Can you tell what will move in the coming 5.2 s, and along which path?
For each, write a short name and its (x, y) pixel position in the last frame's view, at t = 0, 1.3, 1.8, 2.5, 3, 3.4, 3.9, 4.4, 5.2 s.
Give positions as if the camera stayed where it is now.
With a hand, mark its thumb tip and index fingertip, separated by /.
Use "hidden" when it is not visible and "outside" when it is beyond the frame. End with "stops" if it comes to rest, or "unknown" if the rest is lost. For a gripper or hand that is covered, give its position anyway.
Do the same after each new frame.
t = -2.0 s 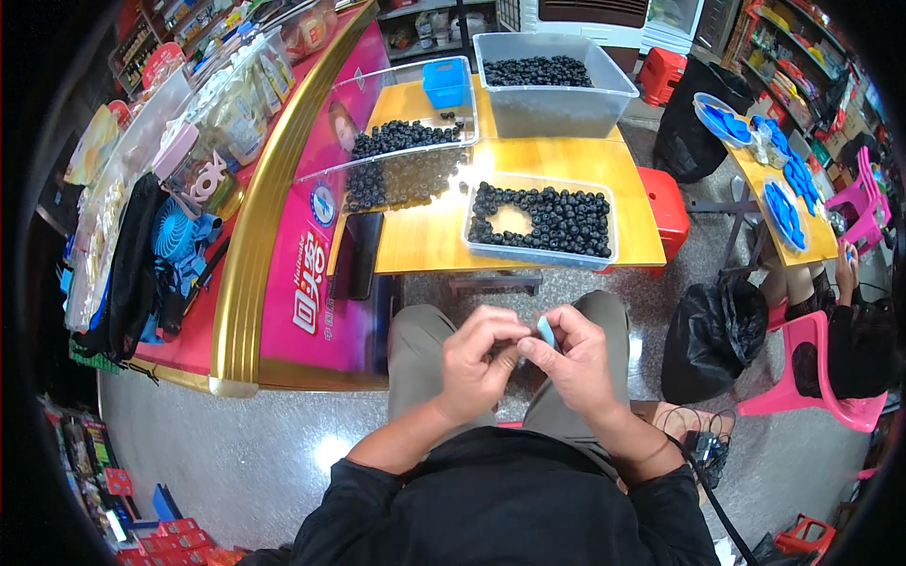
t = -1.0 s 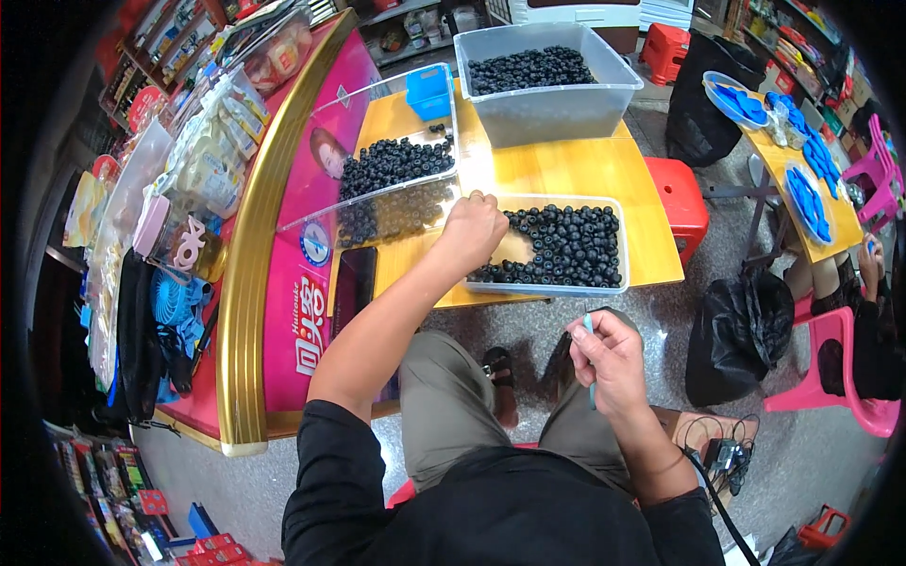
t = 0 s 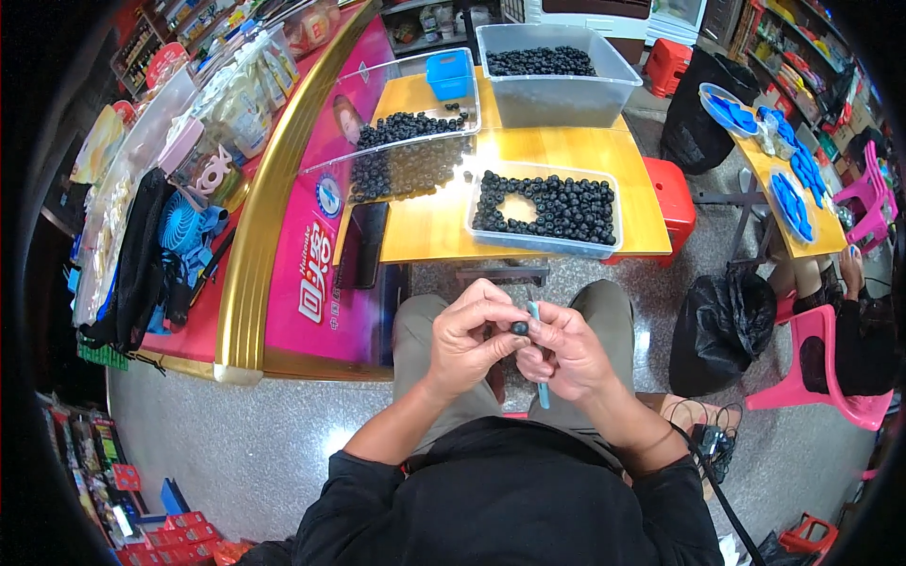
light blue craft knife: (539, 348) (520, 327) (530, 322) (571, 319) (579, 303) (581, 300) (550, 331) (544, 341) (524, 328)
small black plastic bead: hidden hidden hidden hidden hidden (529, 238) (525, 316) (519, 328) (504, 321)
left hand: (527, 337)/(526, 315) (504, 321)/(507, 304) (509, 324)/(508, 310) (409, 163)/(410, 150) (486, 201)/(491, 198) (519, 247)/(519, 233) (526, 323)/(517, 307) (524, 342)/(522, 320) (508, 326)/(506, 308)
right hand: (534, 320)/(526, 328) (525, 337)/(523, 310) (533, 331)/(524, 314) (560, 289)/(548, 289) (579, 272)/(564, 281) (571, 274)/(563, 279) (537, 307)/(532, 310) (535, 318)/(526, 326) (525, 331)/(520, 320)

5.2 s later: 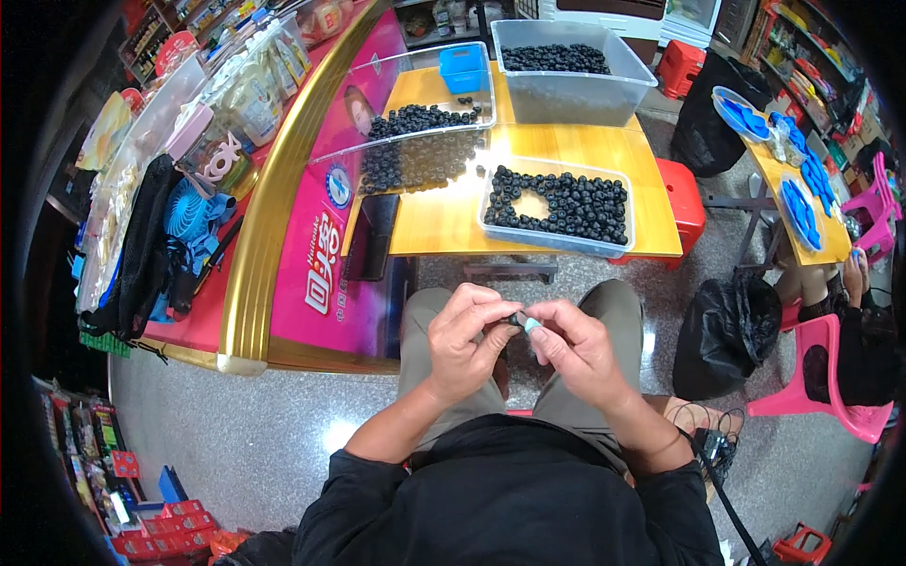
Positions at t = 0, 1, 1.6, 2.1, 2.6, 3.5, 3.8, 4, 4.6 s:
light blue craft knife: (534, 327) (544, 312) (592, 285) (596, 279) (598, 293) (579, 315) (574, 316) (571, 334) (547, 321)
small black plastic bead: hidden hidden hidden hidden hidden (547, 328) (544, 333) (540, 332) (528, 320)
left hand: (517, 324)/(516, 306) (514, 329)/(512, 312) (420, 147)/(422, 132) (507, 187)/(508, 181) (512, 183)/(509, 176) (546, 337)/(546, 321) (545, 343)/(542, 327) (542, 340)/(538, 323) (529, 327)/(528, 309)
right hand: (535, 330)/(530, 318) (542, 324)/(533, 303) (572, 289)/(572, 282) (585, 277)/(582, 274) (586, 279)/(585, 276) (558, 320)/(561, 308) (551, 323)/(554, 318) (553, 320)/(552, 323) (552, 325)/(542, 307)

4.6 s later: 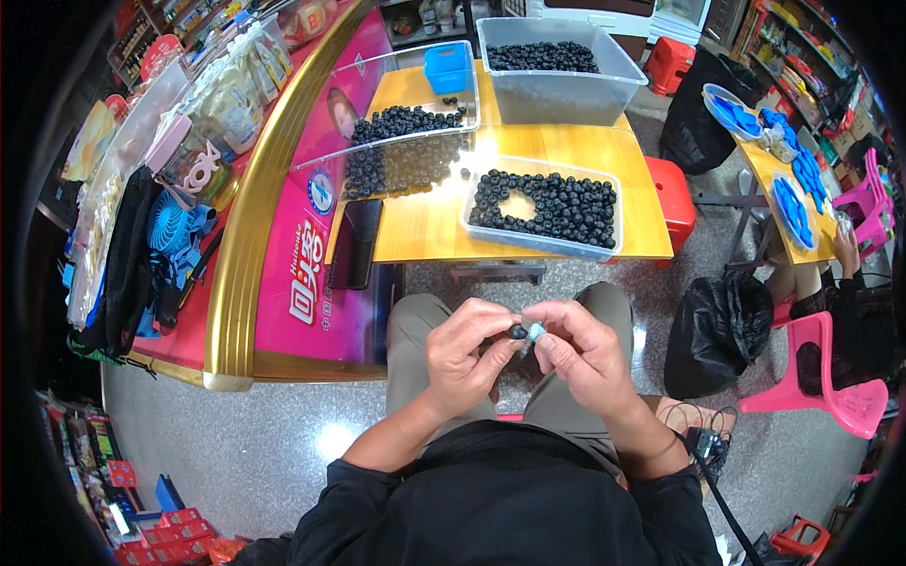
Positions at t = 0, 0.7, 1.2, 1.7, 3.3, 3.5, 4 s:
light blue craft knife: (537, 333) (527, 345) (529, 351) (551, 327) (530, 343) (540, 337) (549, 332)
right hand: (541, 337)/(531, 318) (536, 352)/(523, 324) (533, 357)/(523, 331) (549, 334)/(537, 317) (536, 351)/(528, 327) (535, 346)/(530, 335) (531, 337)/(533, 343)

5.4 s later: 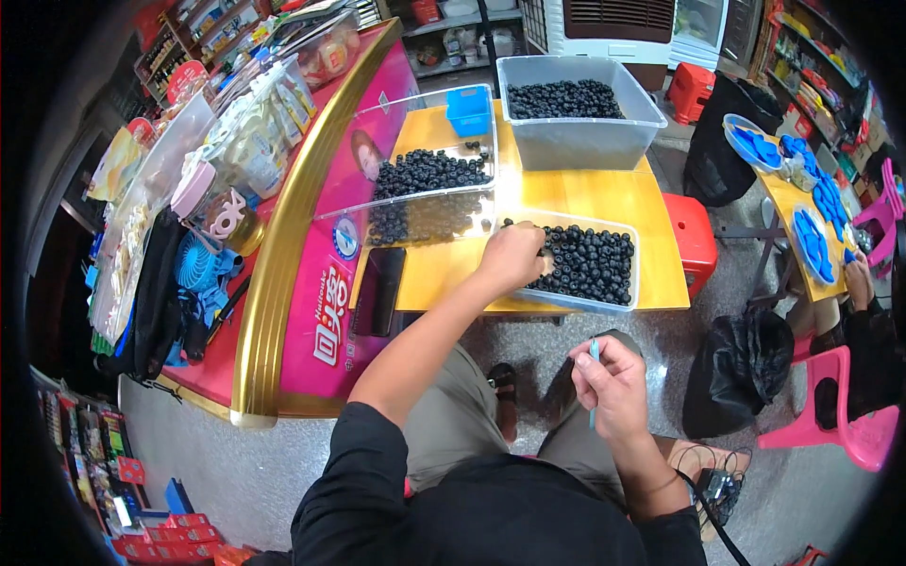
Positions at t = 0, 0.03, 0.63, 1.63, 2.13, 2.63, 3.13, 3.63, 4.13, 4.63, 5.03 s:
light blue craft knife: (595, 375) (596, 375) (564, 410) (565, 404) (532, 398) (532, 400) (536, 399) (561, 385) (595, 366) (606, 358) (605, 361)
small black plastic bead: (547, 258) (547, 258) (548, 391) (531, 399) (514, 383) (516, 386) (514, 391) (533, 396) hidden hidden hidden
left hand: (526, 258)/(531, 251) (533, 266)/(539, 258) (546, 408)/(555, 380) (537, 403)/(537, 388) (520, 390)/(510, 375) (522, 393)/(513, 378) (522, 399)/(513, 383) (540, 400)/(534, 387) (437, 164)/(444, 144) (542, 241)/(546, 238) (546, 254)/(550, 245)
right hand: (580, 353)/(577, 354) (582, 352)/(578, 353) (559, 393)/(548, 387) (544, 396)/(541, 390) (539, 402)/(531, 381) (537, 408)/(531, 385) (541, 405)/(532, 386) (543, 389)/(551, 391) (582, 346)/(578, 346) (593, 338)/(588, 338) (593, 339)/(589, 341)

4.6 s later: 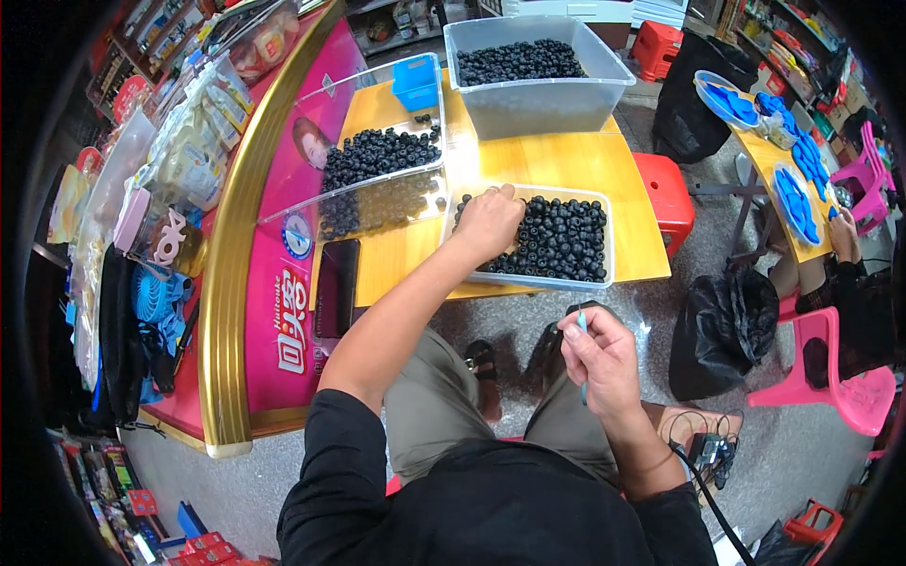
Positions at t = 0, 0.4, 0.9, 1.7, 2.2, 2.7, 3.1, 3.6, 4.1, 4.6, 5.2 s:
light blue craft knife: (583, 348) (582, 353) (563, 380) (557, 397) (539, 382) (516, 394) (518, 393) (572, 372) (586, 343) (587, 347) (543, 389)
small black plastic bead: hidden (515, 226) (524, 365) (522, 386) (505, 377) (497, 384) (496, 386) (351, 163) hidden hidden hidden
small black plastic bead: hidden hidden hidden hidden hidden hidden hidden hidden hidden (536, 259) (508, 398)
left hand: (505, 219)/(509, 214) (509, 233)/(513, 223) (520, 378)/(517, 356) (519, 392)/(517, 379) (506, 385)/(503, 373) (496, 384)/(491, 377) (496, 386)/(491, 379) (358, 176)/(350, 160) (524, 215)/(532, 206) (531, 273)/(532, 259) (519, 401)/(518, 388)
right hand: (568, 327)/(562, 327) (567, 329)/(563, 331) (539, 361)/(544, 363) (535, 385)/(535, 379) (533, 389)/(528, 367) (521, 404)/(514, 374) (524, 397)/(515, 373) (577, 333)/(560, 318) (594, 307)/(577, 303) (594, 311)/(576, 308) (521, 394)/(523, 389)

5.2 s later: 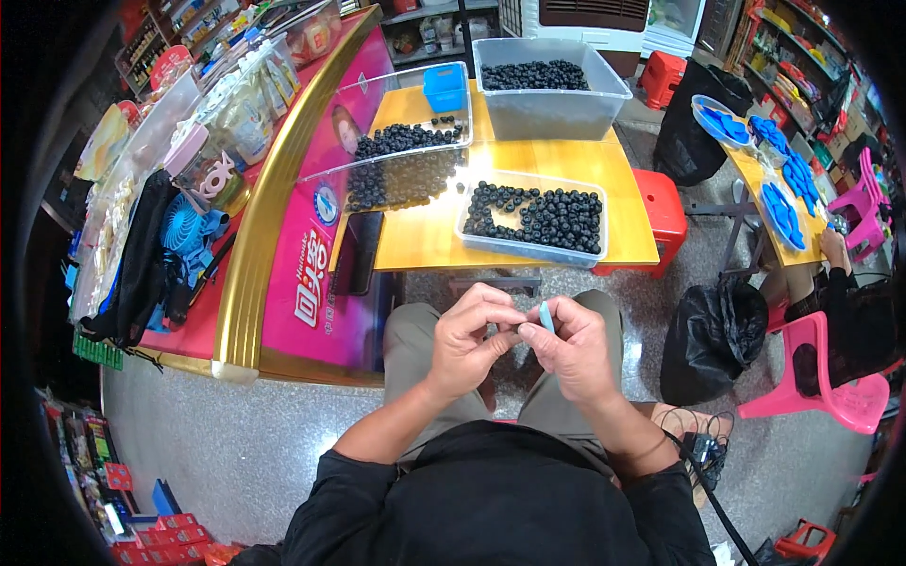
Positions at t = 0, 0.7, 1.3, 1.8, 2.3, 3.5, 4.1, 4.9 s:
light blue craft knife: (546, 321) (504, 344) (517, 337) (539, 326) (576, 298) (579, 281) (538, 339) (504, 338)
small black plastic bead: (515, 330) (490, 330) (495, 344) (514, 333) hidden hidden hidden hidden
left hand: (524, 336)/(524, 320) (495, 338)/(491, 321) (499, 349)/(495, 332) (517, 338)/(514, 323) (428, 140)/(431, 117) (532, 241)/(531, 235) (505, 331)/(509, 316) (496, 332)/(492, 316)
right hand: (527, 323)/(529, 323) (507, 355)/(507, 324) (520, 345)/(512, 326) (521, 335)/(525, 332) (561, 289)/(558, 287) (567, 280)/(562, 281) (515, 325)/(515, 322) (508, 350)/(508, 322)

